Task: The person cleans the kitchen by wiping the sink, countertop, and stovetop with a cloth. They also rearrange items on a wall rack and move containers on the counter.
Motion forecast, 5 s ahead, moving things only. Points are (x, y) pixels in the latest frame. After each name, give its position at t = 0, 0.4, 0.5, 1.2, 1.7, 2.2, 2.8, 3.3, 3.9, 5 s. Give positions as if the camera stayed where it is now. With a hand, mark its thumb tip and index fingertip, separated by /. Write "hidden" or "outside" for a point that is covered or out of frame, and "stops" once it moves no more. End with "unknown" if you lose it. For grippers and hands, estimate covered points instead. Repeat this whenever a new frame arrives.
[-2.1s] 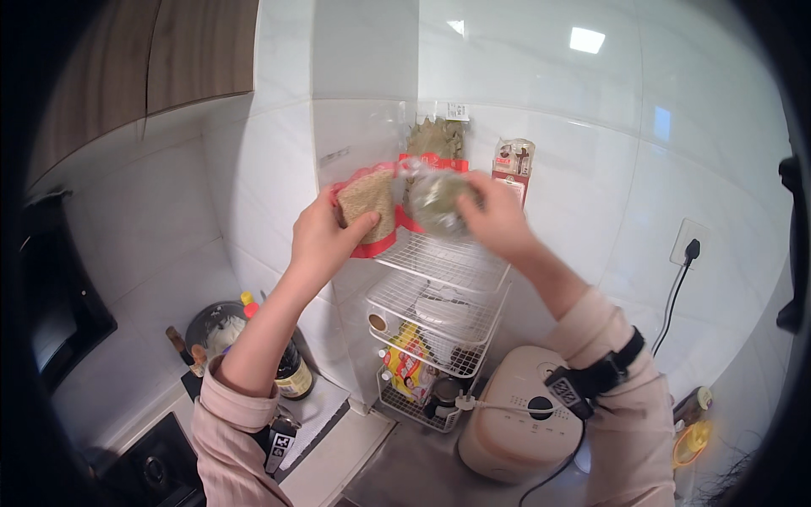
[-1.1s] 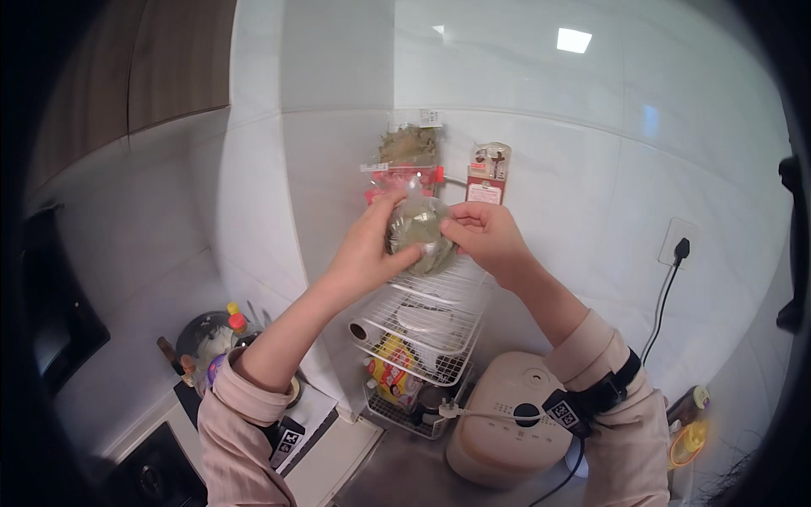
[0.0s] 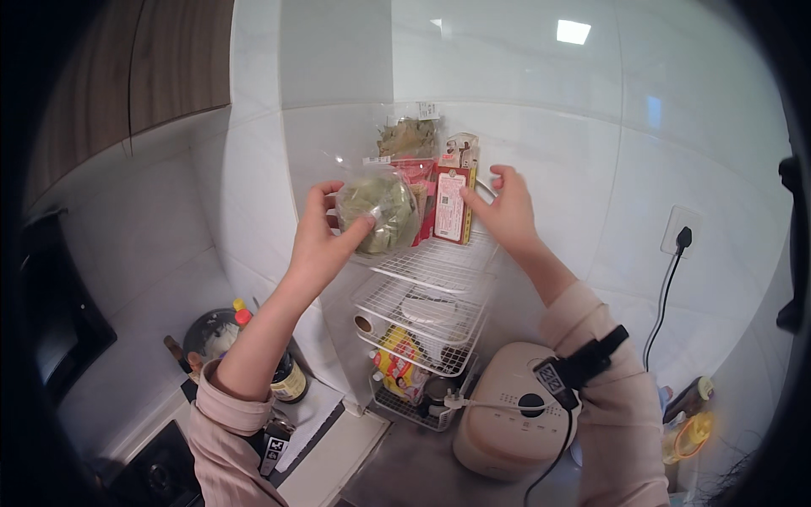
knotted clear bag of bay leaves: (378, 213) (451, 192) (430, 219) (440, 232) stops
white plastic packet: (433, 311) (433, 311) (433, 311) (433, 311) (433, 311) (429, 311) (444, 338) stops
left hand: (370, 218)/(342, 185) (405, 227)/(383, 195) (382, 247)/(366, 218) (386, 336)/(365, 304) (387, 329)/(375, 303) (386, 322)/(376, 304) (400, 340)/(385, 310) (406, 393)/(381, 384) (400, 381)/(386, 373) (417, 397)/(399, 392)
right hand: (465, 195)/(490, 172) (461, 210)/(462, 186) (452, 235)/(446, 212) (487, 358)/(483, 339) (446, 355)/(443, 334) (444, 321)/(444, 309) (461, 361)/(459, 345) (522, 435)/(516, 427) (596, 449)/(598, 442) (585, 453)/(583, 444)

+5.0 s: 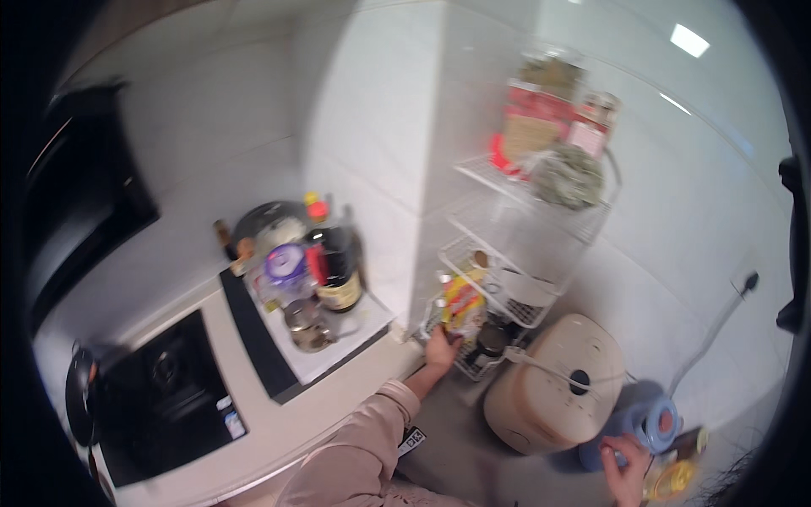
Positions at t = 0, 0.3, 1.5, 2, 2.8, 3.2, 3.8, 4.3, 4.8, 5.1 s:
clear glass oil bottle with orange cap: (257, 270) (257, 270) (257, 270) (261, 271) (235, 262) (237, 264) (230, 266) stops
small metal oil pot with spout: (305, 323) (305, 323) (305, 323) (305, 323) (305, 323) (328, 330) (341, 350) (368, 377) (313, 312) (310, 301)
plastic-wrapped jar with purple lid: (288, 274) (288, 274) (288, 274) (288, 274) (288, 274) (288, 274) (291, 277) (296, 281) (238, 315) (239, 320)
left hand: (460, 339)/(444, 329) (438, 378)/(431, 368) (261, 318)/(247, 298) (278, 284)/(266, 270) (243, 272)/(234, 259) (244, 276)/(223, 255) (299, 311)/(275, 278) (317, 306)/(296, 281) (265, 340)/(248, 317) (267, 344)/(247, 320)
right hand: (606, 449)/(607, 439) (569, 445)/(569, 436) (270, 297)/(268, 282) (267, 262)/(259, 246) (320, 319)/(318, 301) (344, 349)/(349, 340) (363, 363)/(367, 376) (397, 394)/(397, 408) (328, 328)/(330, 340) (317, 317)/(318, 328)

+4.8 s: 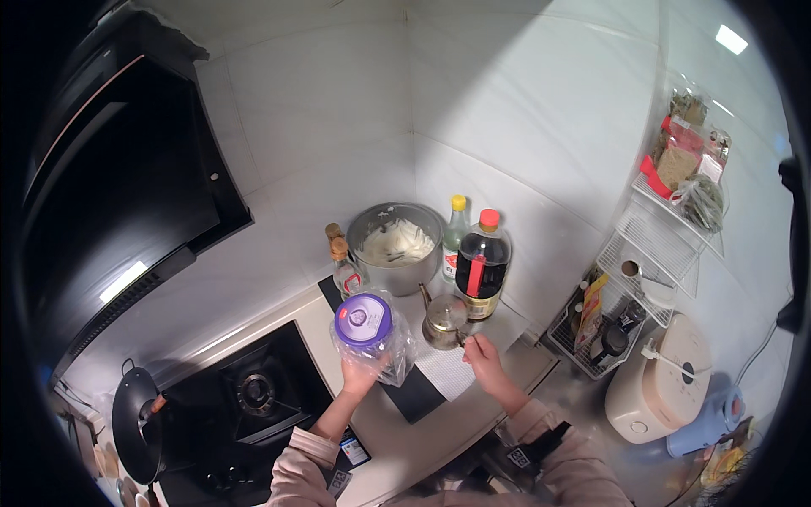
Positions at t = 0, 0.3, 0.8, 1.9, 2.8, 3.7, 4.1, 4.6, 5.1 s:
small metal oil pot with spout: (446, 322) (436, 310) (435, 310) (436, 309) (375, 317) stops
plastic-wrapped jar with purple lid: (367, 333) (367, 338) (376, 309) (514, 333) (430, 299) (419, 296) stops
left hand: (391, 355)/(366, 331) (393, 360)/(365, 334) (396, 337)/(369, 311) (453, 326)/(458, 330) (371, 339)/(380, 348) (389, 337)/(397, 346) (366, 389)/(363, 383) outside outside
right hand: (468, 339)/(468, 351) (448, 326)/(447, 337) (466, 367)/(469, 356) (489, 354)/(505, 333) (415, 322)/(428, 299) (451, 367)/(461, 335) (475, 400)/(470, 396) (424, 462)/(419, 460) outside

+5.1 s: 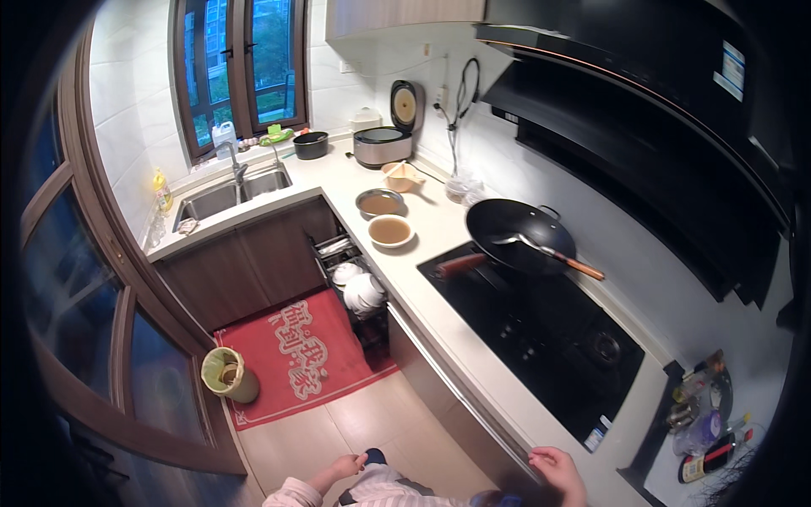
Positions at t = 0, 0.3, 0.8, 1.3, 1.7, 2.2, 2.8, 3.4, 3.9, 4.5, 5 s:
off-white cleaning cloth: (188, 226) (188, 226) (188, 226) (188, 226) (188, 226) (192, 230) (211, 178) (246, 169) (306, 164) (288, 185) (266, 177)
left hand: (366, 453)/(361, 464) (311, 417)/(317, 426) (257, 356)/(268, 365) (225, 332)/(235, 341) (203, 272)/(207, 276) (190, 237)/(189, 235) (207, 184)/(205, 185) (240, 174)/(240, 174) (280, 163)/(283, 158) (235, 208)/(236, 207) (223, 221)/(223, 221)
right hand: (531, 458)/(529, 451) (420, 399)/(419, 391) (315, 301)/(310, 300) (269, 252)/(266, 255) (244, 223)/(243, 225) (249, 199)/(247, 199) (226, 190)/(229, 187) (258, 183)/(261, 180) (313, 179)/(317, 173) (290, 189)/(290, 191) (265, 186)/(266, 181)

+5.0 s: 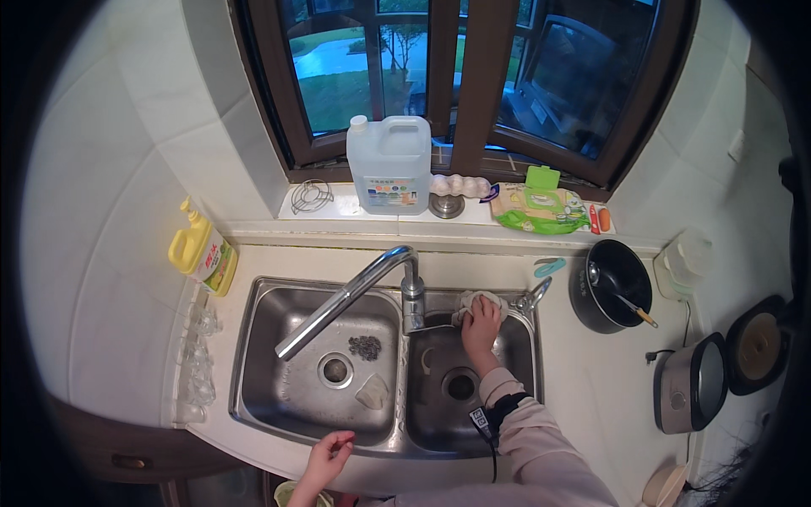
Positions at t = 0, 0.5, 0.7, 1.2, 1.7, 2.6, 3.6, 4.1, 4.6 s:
off-white cleaning cloth: (480, 305) (454, 305) (450, 306) (409, 354) (397, 360) (495, 441) (553, 361) (542, 316) (534, 431)
left hand: (350, 445)/(351, 436) (360, 448)/(360, 438) (361, 449)/(360, 440) (361, 453)/(361, 443) (360, 457)/(359, 446) (355, 463)/(356, 452) (367, 457)/(368, 449) (367, 461)/(367, 452) (371, 464)/(371, 455)
right hand: (467, 313)/(473, 299) (439, 317)/(435, 300) (432, 318)/(427, 301) (403, 374)/(395, 362) (406, 362)/(399, 356) (505, 449)/(496, 447) (547, 381)/(544, 363) (533, 338)/(531, 319) (531, 457)/(526, 445)

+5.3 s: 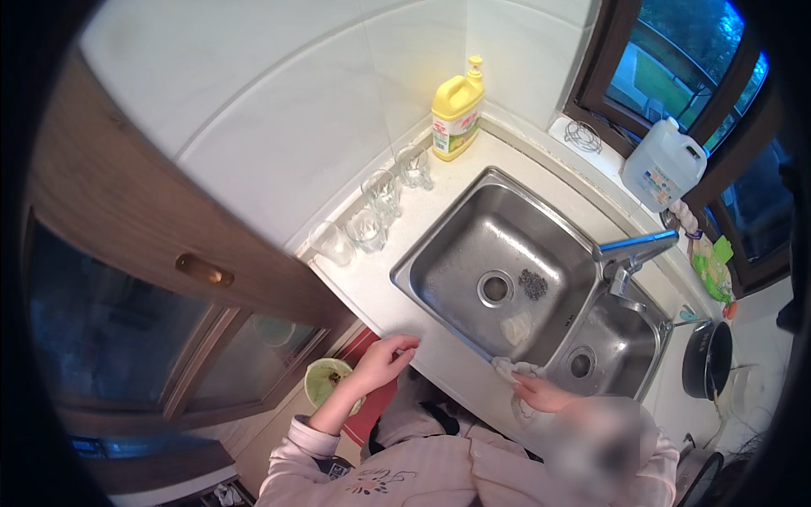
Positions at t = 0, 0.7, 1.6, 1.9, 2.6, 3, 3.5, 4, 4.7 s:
off-white cleaning cloth: (520, 383) (423, 288) (609, 238) (534, 182) (626, 248) (574, 209) (497, 157) (578, 231) (527, 176)
yellow dish soap pump bottle: (456, 114) (456, 114) (456, 114) (456, 114) (456, 114) (460, 112) (495, 91) (481, 111) (469, 106)
left hand: (413, 353)/(417, 342) (373, 313)/(379, 305) (450, 162)/(458, 154) (454, 138)/(460, 134) (432, 111)/(432, 87) (452, 96)/(442, 97) (480, 72)/(474, 79) (473, 98)/(467, 102) (432, 163)/(429, 129)
right hand: (512, 389)/(508, 373) (432, 268)/(416, 273) (591, 233)/(609, 234) (524, 192)/(532, 186) (610, 233)/(628, 242) (552, 214)/(564, 201) (481, 180)/(483, 166) (585, 232)/(591, 228) (510, 195)/(515, 182)

